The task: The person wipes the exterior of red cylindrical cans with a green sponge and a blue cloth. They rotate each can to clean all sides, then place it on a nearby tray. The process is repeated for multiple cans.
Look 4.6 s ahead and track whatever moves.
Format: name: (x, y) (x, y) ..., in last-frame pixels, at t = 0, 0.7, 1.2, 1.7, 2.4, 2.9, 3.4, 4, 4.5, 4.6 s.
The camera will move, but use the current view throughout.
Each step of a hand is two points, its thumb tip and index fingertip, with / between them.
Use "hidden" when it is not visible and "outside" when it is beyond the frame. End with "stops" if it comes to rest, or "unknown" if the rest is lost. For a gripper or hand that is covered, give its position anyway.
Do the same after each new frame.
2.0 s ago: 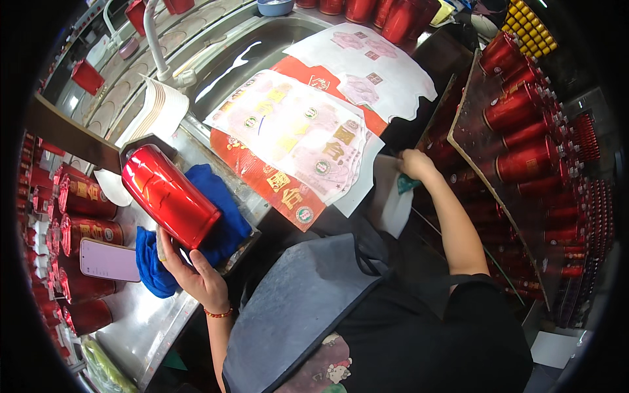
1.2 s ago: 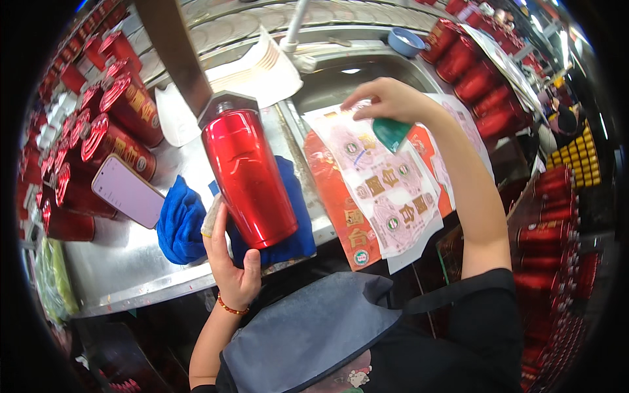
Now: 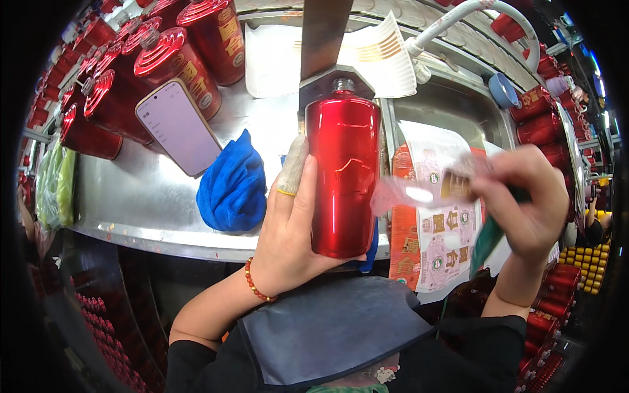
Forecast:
green squeegee: (486, 241) (399, 192) (399, 187) (410, 261) (393, 284) (394, 263) (393, 254) (386, 263) (390, 250) (388, 249)
clear decal with gold characters: (442, 187) (358, 168) (354, 162) (348, 160) (343, 157) (346, 155) (346, 154) (344, 157) (345, 166) (344, 166)
left hand: (357, 251)/(312, 151) (351, 214)/(300, 137) (344, 200)/(301, 138) (330, 214)/(295, 153) (330, 216)/(304, 158) (333, 209)/(315, 155) (348, 230)/(322, 158) (339, 219)/(322, 160) (341, 114)/(315, 94) (348, 113)/(321, 94)
right hand: (476, 178)/(483, 171) (372, 129)/(373, 124) (368, 123)/(368, 118) (385, 205)/(378, 167) (375, 229)/(375, 188) (372, 208)/(373, 203) (377, 199)/(377, 198) (356, 226)/(366, 160) (360, 195)/(360, 149) (357, 197)/(357, 149)

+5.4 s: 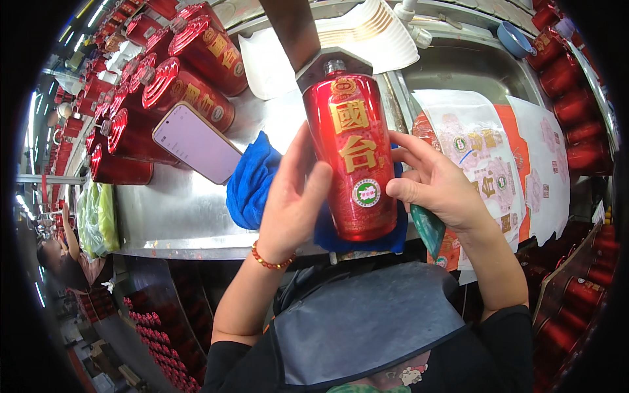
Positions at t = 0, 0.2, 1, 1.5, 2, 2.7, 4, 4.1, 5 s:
green squeegee: (429, 229) (424, 236) (428, 222) (427, 182) (425, 243) (430, 232) (420, 169) (420, 166) (376, 73)
clear decal with gold characters: (357, 144) (361, 143) (354, 143) (359, 138) (369, 133) (358, 134) (364, 154) stops
left hand: (330, 164)/(311, 120) (337, 175)/(325, 135) (349, 190)/(329, 135) (336, 189)/(319, 142) (335, 194)/(325, 150) (329, 183)/(323, 146) (339, 105)/(322, 87) (338, 104)/(323, 87) (360, 112)/(327, 88)
right hand: (382, 189)/(379, 133) (379, 198)/(381, 139) (384, 177)/(376, 135) (392, 137)/(378, 127) (383, 206)/(388, 142) (388, 196)/(384, 142) (364, 110)/(363, 93) (362, 107)/(362, 92) (383, 83)/(367, 54)

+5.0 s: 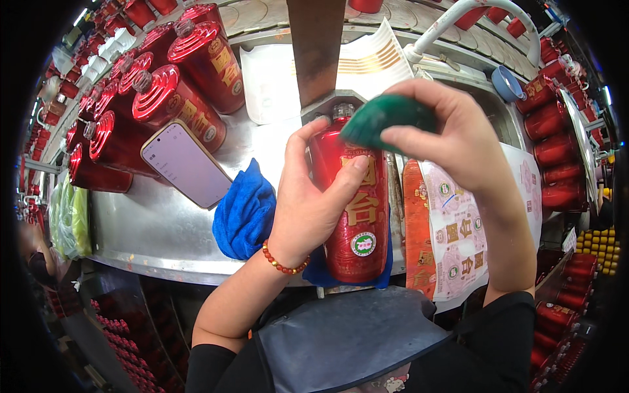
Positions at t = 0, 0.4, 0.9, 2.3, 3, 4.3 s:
green squeegee: (385, 123) (386, 138) (396, 110) (427, 171) (402, 205) (425, 149)
clear decal with gold characters: (362, 200) (362, 200) (360, 199) (348, 195) (361, 197) (363, 193)
left hand: (363, 159)/(329, 125) (373, 249)/(297, 142) (363, 272)/(313, 187) (360, 278)/(307, 184) (350, 149)/(335, 118) (353, 156)/(336, 122)
right hand: (391, 136)/(380, 101) (390, 149)/(379, 121) (395, 139)/(382, 113) (424, 167)/(420, 150) (364, 151)/(369, 127) (405, 96)/(387, 104)

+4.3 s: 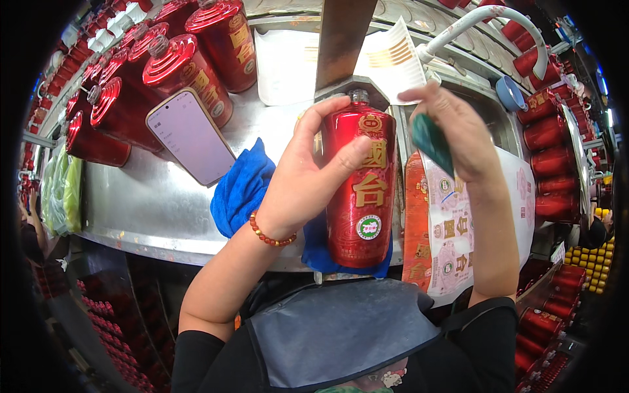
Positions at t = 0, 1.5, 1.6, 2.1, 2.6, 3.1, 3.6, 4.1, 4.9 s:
green squeegee: (431, 143) (408, 155) (378, 217) (429, 197) (433, 210) (396, 230) (378, 280) (365, 278) (397, 244)
clear decal with gold characters: (370, 181) (371, 181) (371, 179) (366, 178) (369, 175) (367, 173) (378, 174) (393, 192) (383, 181)
left hand: (363, 143)/(347, 110) (377, 239)/(316, 125) (372, 269)/(318, 144) (354, 251)/(316, 160) (367, 191)/(318, 129) (352, 232)/(313, 145) (358, 247)/(323, 155) (366, 240)/(338, 163) (362, 248)/(327, 161)
right hand: (418, 90)/(398, 97) (417, 165)/(404, 146) (401, 224)/(383, 216) (421, 192)/(420, 182) (435, 205)/(436, 191) (401, 222)/(404, 202) (395, 274)/(390, 257) (393, 270)/(375, 253) (403, 248)/(390, 230)

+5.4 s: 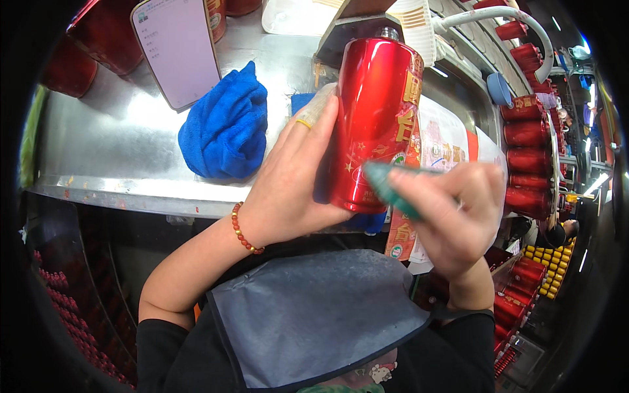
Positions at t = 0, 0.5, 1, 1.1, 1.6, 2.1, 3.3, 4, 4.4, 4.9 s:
red bottle: (375, 123) (376, 123) (379, 122) (379, 121) (386, 117) (384, 116) (392, 102) (392, 102) (392, 102) (386, 112)
green squeegee: (393, 188) (409, 180) (421, 181) (442, 162) (384, 203) (434, 134) (419, 145) (479, 187) (463, 185) (400, 118)
crumpled blue cloth: (224, 127) (224, 127) (224, 127) (224, 127) (224, 127) (224, 127) (236, 118) (381, 159) (365, 215) (214, 135)
clear decal with gold characters: (405, 118) (406, 118) (407, 119) (407, 119) (409, 117) (395, 118) stops
left hand: (354, 198)/(340, 92) (354, 201)/(341, 91) (372, 227)/(355, 84) (375, 225)/(357, 85) (373, 221)/(354, 85) (356, 214)/(336, 85) (247, 158)/(250, 117) (374, 215)/(402, 180) (356, 251)/(384, 221) (351, 237)/(328, 88)
right hand: (405, 209)/(389, 185) (405, 207)/(392, 182) (412, 184)/(427, 162) (419, 179)/(428, 156) (406, 205)/(403, 181) (417, 146)/(427, 125) (428, 150)/(434, 125) (468, 188)/(481, 179) (456, 191)/(467, 175) (422, 145)/(421, 115)

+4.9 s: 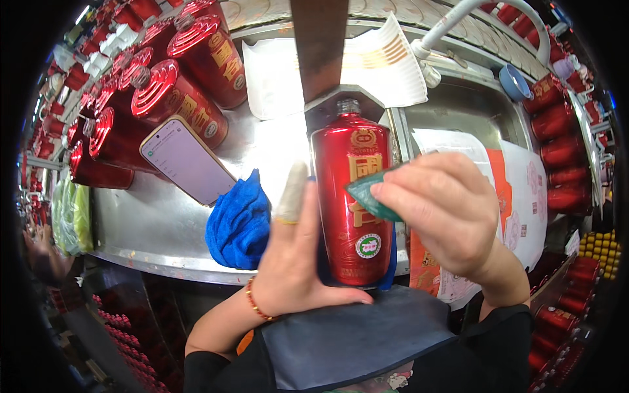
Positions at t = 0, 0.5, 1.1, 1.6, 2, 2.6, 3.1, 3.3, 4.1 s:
green squeegee: (375, 196) (375, 193) (374, 196) (411, 151) (408, 157) (391, 154) (437, 179) (366, 273) (375, 260)
clear decal with gold characters: (366, 198) (370, 196) (371, 197) (369, 197) (369, 198) (369, 199) (369, 198) (366, 198) (361, 186)
left hand: (363, 294)/(309, 180) (383, 282)/(327, 175) (386, 278)/(331, 175) (385, 275)/(330, 171) unknown
right hand: (407, 211)/(392, 190) (403, 217)/(384, 182) (410, 205)/(384, 170) (407, 163)/(404, 141) (408, 165)/(401, 141) (386, 175)/(374, 154) (418, 190)/(408, 171) (390, 265)/(380, 249) (397, 263)/(393, 254)

